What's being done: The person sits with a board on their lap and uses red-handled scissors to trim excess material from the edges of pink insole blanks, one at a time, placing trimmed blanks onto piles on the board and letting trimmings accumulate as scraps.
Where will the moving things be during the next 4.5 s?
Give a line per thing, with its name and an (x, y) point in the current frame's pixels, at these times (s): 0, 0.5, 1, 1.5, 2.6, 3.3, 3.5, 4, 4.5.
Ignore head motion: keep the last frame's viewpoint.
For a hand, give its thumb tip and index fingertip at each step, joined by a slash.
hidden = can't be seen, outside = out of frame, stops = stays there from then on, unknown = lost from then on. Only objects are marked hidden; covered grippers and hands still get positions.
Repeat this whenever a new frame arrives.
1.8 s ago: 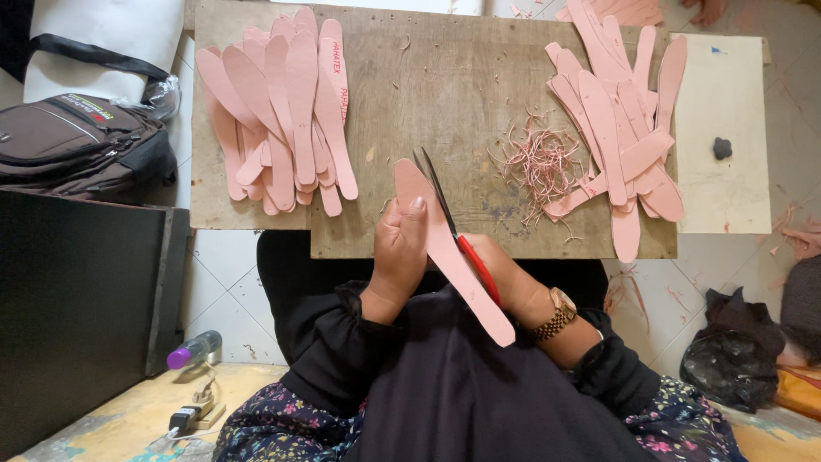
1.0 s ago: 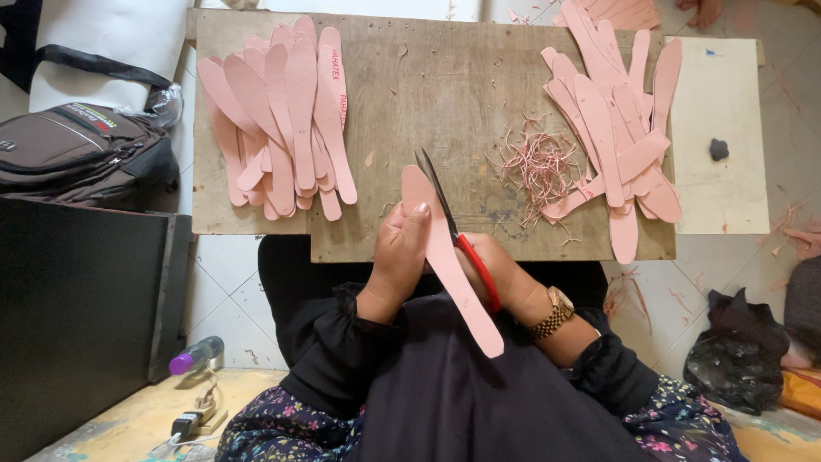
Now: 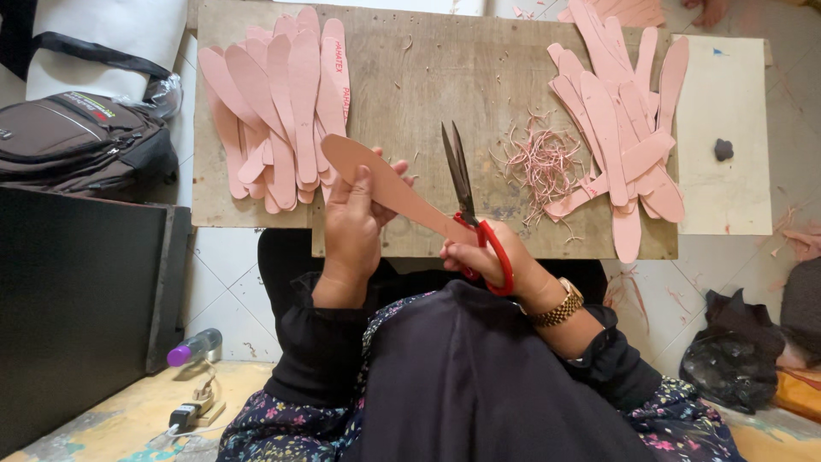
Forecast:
red-handled scissors: (470, 218) (506, 199) (511, 200) (553, 197) (562, 202) (553, 204) (556, 202) (617, 182) (623, 184)
pink insole blank: (398, 195) (382, 186) (314, 163) (275, 131) stops
left hand: (361, 171)/(380, 155) (323, 173)/(363, 153) (322, 148)/(316, 138) (449, 241)/(409, 159) (553, 173)/(524, 109) (550, 187)/(552, 144) (554, 175)/(548, 121) (560, 186)/(540, 120) (539, 203)/(552, 151)
right hand: (454, 245)/(450, 247) (475, 219)/(469, 219) (488, 209)/(488, 217) (531, 196)/(519, 209) (559, 187)/(532, 204) (534, 195)/(517, 211) (530, 203)/(518, 217) (598, 183)/(624, 191) (597, 183)/(620, 192)

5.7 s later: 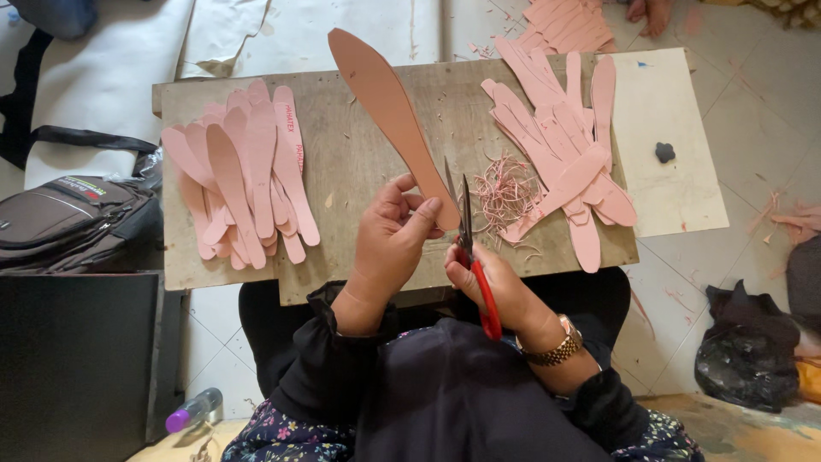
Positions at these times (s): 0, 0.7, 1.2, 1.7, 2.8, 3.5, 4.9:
pink insole blank: (399, 128) (394, 129) (396, 126) (397, 129) (423, 127) (412, 132) (415, 141)
left hand: (433, 203)/(427, 175) (437, 208)/(427, 182) (434, 209)/(424, 180) (431, 208)/(420, 179) (444, 212)/(436, 177) (439, 209)/(430, 178) (437, 211)/(436, 207)
right hand: (448, 266)/(451, 268) (455, 259)/(452, 271) (456, 262)/(461, 283) (451, 265)/(463, 287) (455, 259)/(457, 264) (453, 269)/(458, 269) (451, 272)/(454, 271)

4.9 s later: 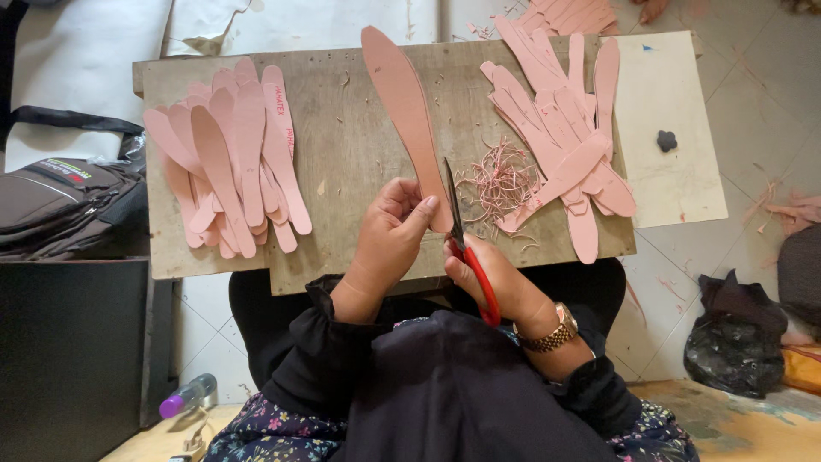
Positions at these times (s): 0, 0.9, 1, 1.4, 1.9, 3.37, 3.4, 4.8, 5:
pink insole blank: (410, 127) (403, 130) (404, 129) (407, 137) (395, 146) (410, 158) (414, 160) (425, 173) (424, 178)
left hand: (433, 200)/(432, 195) (429, 200)/(425, 193) (430, 200)/(424, 194) (432, 200)/(424, 197) (412, 190)/(409, 190) (428, 203)/(427, 200) (429, 205)/(429, 203) (437, 217)/(439, 218) (441, 220)/(444, 215)
right hand: (447, 263)/(450, 261) (444, 250)/(452, 270) (444, 250)/(453, 272) (446, 252)/(465, 275) (444, 258)/(463, 279) (443, 269)/(455, 277) (443, 272)/(455, 277) (445, 275)/(433, 242) (449, 269)/(448, 259)

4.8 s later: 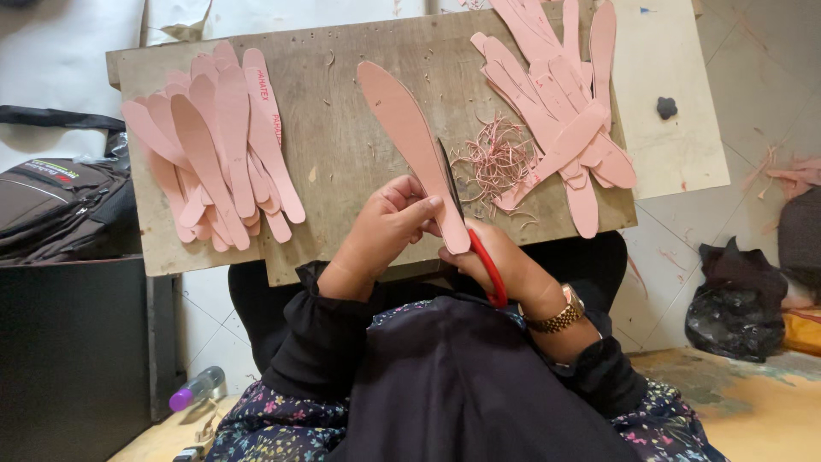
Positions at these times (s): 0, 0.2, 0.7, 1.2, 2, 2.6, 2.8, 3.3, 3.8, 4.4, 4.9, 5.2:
pink insole blank: (418, 154) (418, 159) (416, 163) (412, 161) (414, 161) (414, 162) (412, 162) (410, 163) (423, 177) (422, 175) (429, 197) (431, 195)
left hand: (433, 199)/(435, 200) (438, 202)/(440, 196) (423, 188)/(424, 184) (426, 193)/(421, 186) (426, 193)/(422, 186) (427, 192)/(425, 186) (426, 192)/(425, 186) (424, 191)/(420, 187) (434, 200)/(437, 192) (433, 199)/(434, 192) (422, 195)/(426, 188) (424, 195)/(427, 190)
right hand: (444, 257)/(430, 224) (448, 251)/(446, 241) (442, 261)/(447, 248) (442, 258)/(446, 252) (444, 255)/(448, 259) (441, 257)/(446, 256) (446, 253)/(451, 261) (443, 249)/(454, 263) (445, 249)/(442, 248) (448, 244)/(454, 259) stops

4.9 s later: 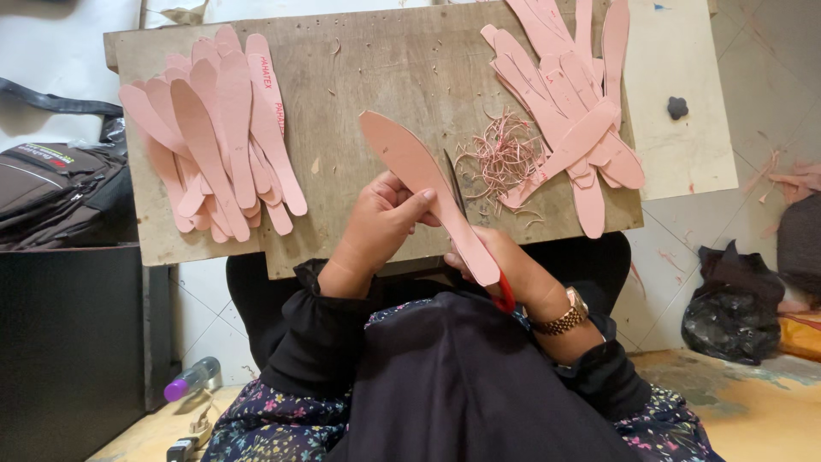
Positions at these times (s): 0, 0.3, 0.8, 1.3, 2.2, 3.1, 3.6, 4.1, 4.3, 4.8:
pink insole blank: (434, 193) (435, 191) (431, 188) (444, 201) (440, 209) (448, 214) (455, 225) stops
left hand: (427, 190)/(430, 183) (428, 191)/(431, 185) (426, 189)/(429, 182) (439, 199)/(443, 191) (424, 181)/(429, 183) (433, 188)/(440, 185) (442, 195)/(449, 192) (447, 197)/(454, 190) (451, 199)/(459, 194) (445, 200)/(451, 198)
right hand: (451, 252)/(458, 258) (452, 250)/(462, 259) (453, 247)/(462, 261) (453, 246)/(453, 248) (456, 253)/(456, 253) (458, 245)/(460, 251) (458, 239)/(458, 248) (458, 234)/(453, 235) (460, 231)/(455, 235) (460, 233)/(461, 246)

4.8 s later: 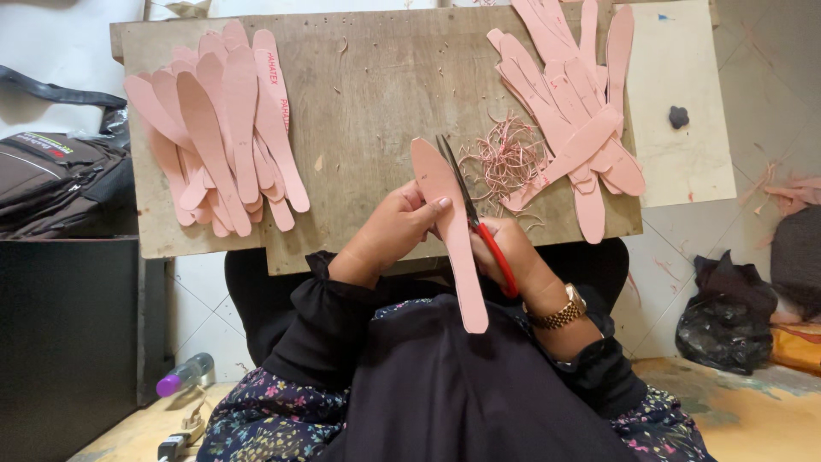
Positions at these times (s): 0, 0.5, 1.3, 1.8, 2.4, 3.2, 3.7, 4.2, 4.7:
red-handled scissors: (475, 223) (477, 223) (539, 177) (592, 168) (526, 220) (462, 244) (460, 242) (469, 234) (466, 234)
pink insole blank: (453, 231) (455, 239) (435, 221) (448, 140) (416, 183) (431, 208) (428, 195) (442, 187) (437, 187)
left hand: (446, 202)/(452, 199) (453, 211)/(461, 206) (439, 210)/(454, 192) (449, 189)/(426, 167) (387, 155)/(404, 157) (421, 173)/(428, 169) (426, 178)/(417, 160) (441, 179)/(435, 168) (436, 179)/(428, 170)
right hand: (461, 235)/(461, 248) (465, 234)/(459, 245) (511, 189)/(496, 191) (546, 176)/(543, 175) (490, 242)/(488, 248) (442, 274)/(435, 260) (438, 265)/(434, 256) (445, 262)/(440, 250) (445, 254)/(438, 249)

